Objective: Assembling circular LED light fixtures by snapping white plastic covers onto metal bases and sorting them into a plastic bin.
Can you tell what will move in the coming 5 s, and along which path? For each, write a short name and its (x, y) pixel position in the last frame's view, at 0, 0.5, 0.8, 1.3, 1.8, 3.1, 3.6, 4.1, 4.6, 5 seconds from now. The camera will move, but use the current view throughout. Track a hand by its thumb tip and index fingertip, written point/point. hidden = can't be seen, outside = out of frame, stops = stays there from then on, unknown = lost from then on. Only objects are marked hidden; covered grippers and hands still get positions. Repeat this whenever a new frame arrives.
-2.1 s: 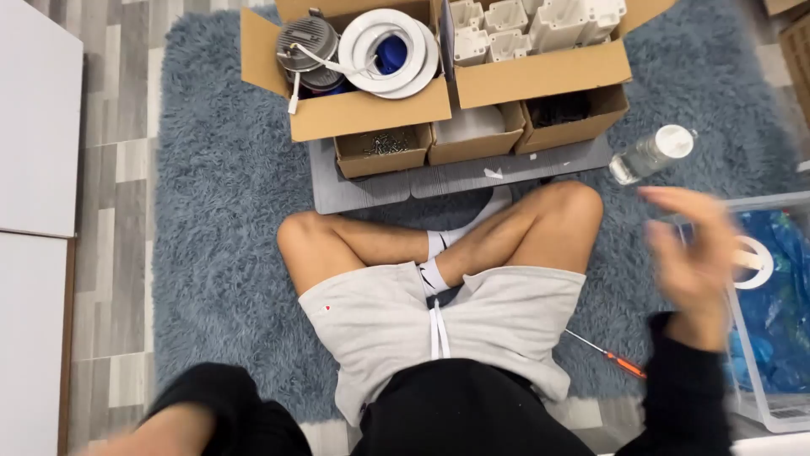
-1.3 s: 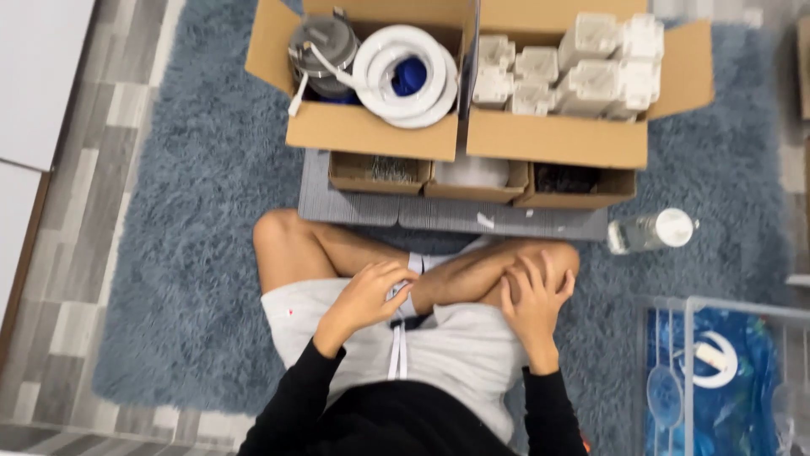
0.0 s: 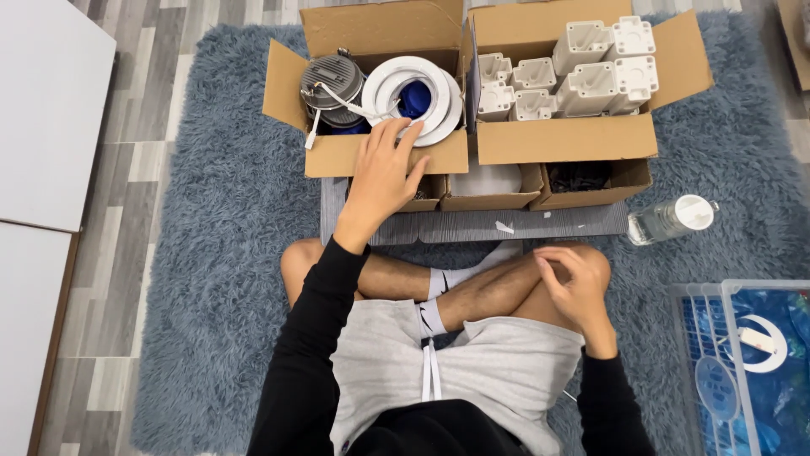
white plastic trim ring: (405, 96) (396, 139) (352, 158) (377, 191) (415, 186) (471, 172) (470, 168) (467, 172) (475, 171) (474, 171)
frosted diffuser disc: hidden hidden hidden hidden hidden (487, 171) (475, 170) (469, 173) (476, 171) (477, 170)
left hand: (423, 160)/(421, 125) (377, 169)/(386, 161) (350, 197)/(342, 189) (367, 227)/(354, 218) (394, 211)/(362, 181) (476, 226)/(438, 181) (476, 227)/(440, 182) (445, 204)/(414, 156) (366, 105)/(333, 56) (353, 91)/(320, 37)
right hand: (539, 260)/(534, 262) (485, 186)/(488, 186) (457, 183)/(469, 189) (465, 180)/(474, 185) (513, 165)/(501, 151) (514, 165)/(522, 145) (492, 171)/(500, 148) (470, 209)/(486, 165) (475, 218)/(486, 158) (478, 224)/(493, 164)

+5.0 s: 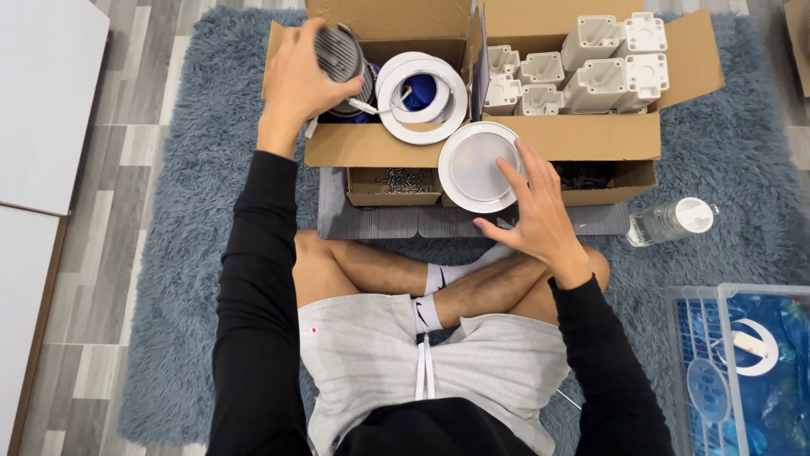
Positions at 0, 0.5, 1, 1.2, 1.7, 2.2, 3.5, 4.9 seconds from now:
white plastic trim ring: (483, 167) (485, 167) (485, 167) (485, 167) (485, 167) (485, 167) (485, 167) (508, 197)
gray ribbed metal LED base with cable: (335, 54) (381, 169) (470, 248) (481, 245) (495, 196) (485, 164) (473, 173) (498, 184)
left hand: (357, 78)/(324, 20) (384, 200)/(372, 103) (479, 276)/(450, 218) (474, 262)/(449, 207) (475, 217)/(460, 173) (466, 181)/(465, 138) (457, 185)/(456, 152) (494, 218)/(506, 156)
right hand: (479, 220)/(498, 160) (464, 241)/(489, 192) (486, 268)/(497, 240) (499, 263)/(512, 225) (531, 189)/(538, 171) (503, 175)/(515, 149) (489, 182)/(492, 152) (500, 190)/(510, 164)

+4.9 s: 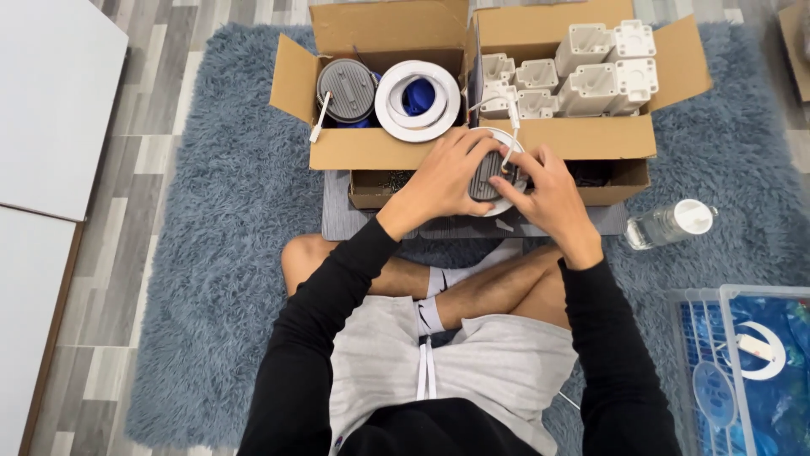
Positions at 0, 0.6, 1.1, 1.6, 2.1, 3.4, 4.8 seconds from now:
white plastic trim ring: (491, 171) (488, 247) (470, 249) (478, 247) (470, 249) hidden (738, 279)
gray ribbed metal LED base with cable: (491, 174) (471, 253) (462, 265) (467, 267) (450, 266) hidden hidden
clear plastic bin with blue contents: (749, 372) (749, 372) (749, 372) (749, 372) (749, 372) (749, 372) (740, 338)
left hand: (490, 211)/(500, 149) (483, 298)/(473, 212) (481, 315)/(466, 231) (488, 313)/(472, 239) (470, 313)/(458, 236) (487, 301)/(497, 282) (475, 312)/(479, 295)
right hand: (495, 182)/(503, 156) (476, 313)/(503, 203) (473, 325)/(479, 221) (488, 302)/(480, 218) (506, 287)/(478, 225) (787, 367)/(789, 365) (653, 329)/(677, 315)

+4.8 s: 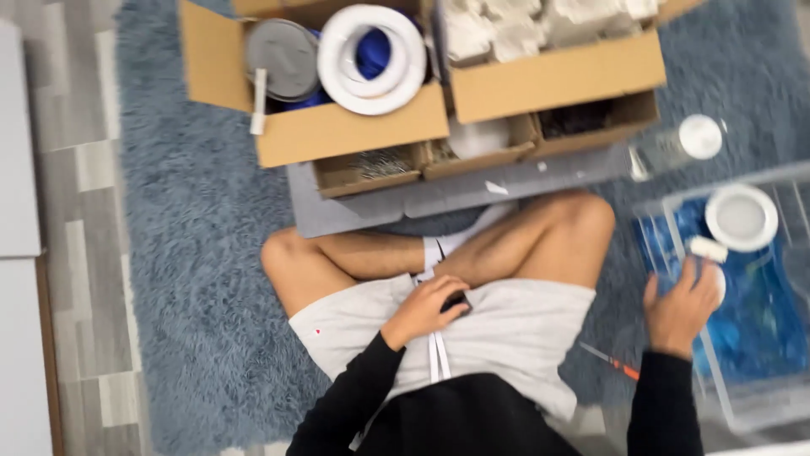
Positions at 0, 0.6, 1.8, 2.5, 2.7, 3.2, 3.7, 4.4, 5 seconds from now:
white plastic trim ring: (371, 60) (371, 60) (370, 58) (343, 79) (365, 81) (394, 123) stops
frosted diffuser disc: hidden hidden hidden hidden hidden (444, 166) (410, 121) (364, 129) (364, 141)
gray ribbed metal LED base with cable: (282, 60) (282, 60) (282, 60) (282, 60) (282, 60) (282, 60) (282, 60) (282, 60) (262, 59)
orange-handled screwdriver: (613, 362) (604, 347) (582, 368) stops
left hand: (464, 307)/(466, 287) (467, 311)/(470, 291) (338, 71)/(313, 43) (321, 64)/(312, 35) (361, 95)/(363, 78) (408, 157)/(411, 158) (405, 173)/(404, 174) (393, 174)/(373, 156) (312, 74)/(266, 26)
right hand: (652, 279)/(676, 263) (601, 355)/(604, 341) (564, 208)/(565, 185) (441, 151)/(464, 163) (447, 143)/(462, 148) (500, 134)/(468, 128) (468, 97)/(471, 65) (423, 108)/(423, 84) (427, 142)/(429, 120)

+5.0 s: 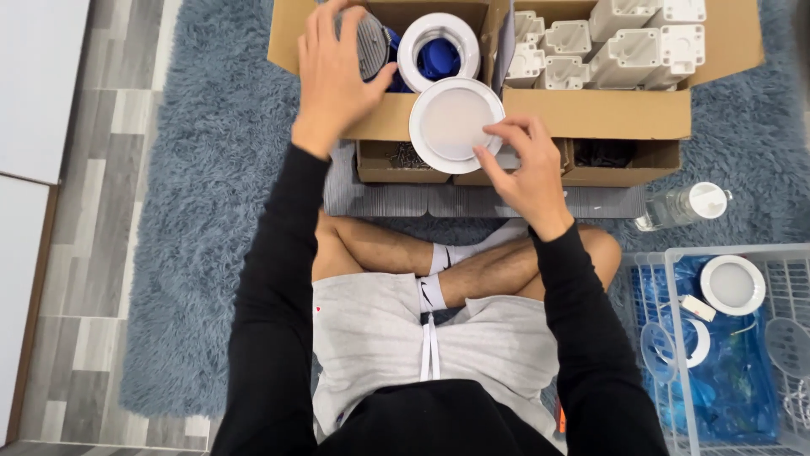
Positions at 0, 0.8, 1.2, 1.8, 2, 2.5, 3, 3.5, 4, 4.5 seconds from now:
frosted diffuser disc: (457, 122) (481, 121) (481, 121) (481, 121) (481, 121) hidden hidden hidden hidden hidden
gray ribbed metal LED base with cable: (354, 46) (391, 66) (459, 178) (476, 165) (482, 154) (480, 113) (458, 114) (455, 116) (453, 117) (466, 120)
left hand: (391, 69)/(368, 19) (432, 95)/outside (466, 183)/(445, 102) (459, 189)/(442, 129) (460, 179)/(450, 116) (460, 139)/(453, 82) (445, 129)/(441, 90) (442, 131)/(437, 94) (444, 131)/(436, 98) (479, 151)/(476, 91)
right hand: (480, 151)/(488, 132) (486, 186)/(498, 152) (459, 213)/(484, 180) (514, 183)/(510, 149) (521, 169)/(520, 136) (501, 129)/(515, 88) (478, 124)/(487, 96) (474, 128)/(481, 100) (471, 130)/(480, 100) (477, 128)/(486, 97)

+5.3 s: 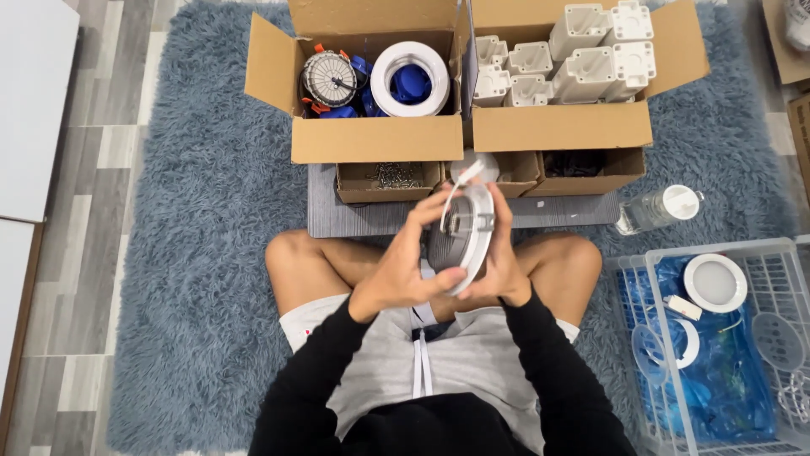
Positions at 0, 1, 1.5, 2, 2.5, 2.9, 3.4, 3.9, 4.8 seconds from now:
white plastic trim ring: (472, 239) (463, 269) (479, 291) (741, 307) (668, 298) (657, 299) (661, 285) stops
frosted diffuser disc: hidden hidden (476, 293) (742, 308) (668, 298) (657, 299) (661, 285) stops
gray ribbed metal LED base with cable: (449, 242) (451, 280) (433, 296) hidden hidden hidden hidden hidden hidden
left hand: (465, 275)/(453, 203) (471, 318)/(464, 257) (456, 338)/(452, 286) (482, 308)/(491, 271) (445, 314)/(452, 289) (442, 317)/(447, 295) (415, 218)/(418, 190) (377, 72)/(363, 43) (383, 68)/(382, 52)
right hand: (450, 302)/(491, 186) (480, 312)/(459, 222) (496, 282)/(477, 250) (777, 333)/(762, 305) (705, 303)/(703, 298) (694, 294)/(698, 294) (654, 269)/(675, 258) (545, 239)/(550, 236) (465, 190)/(470, 183)

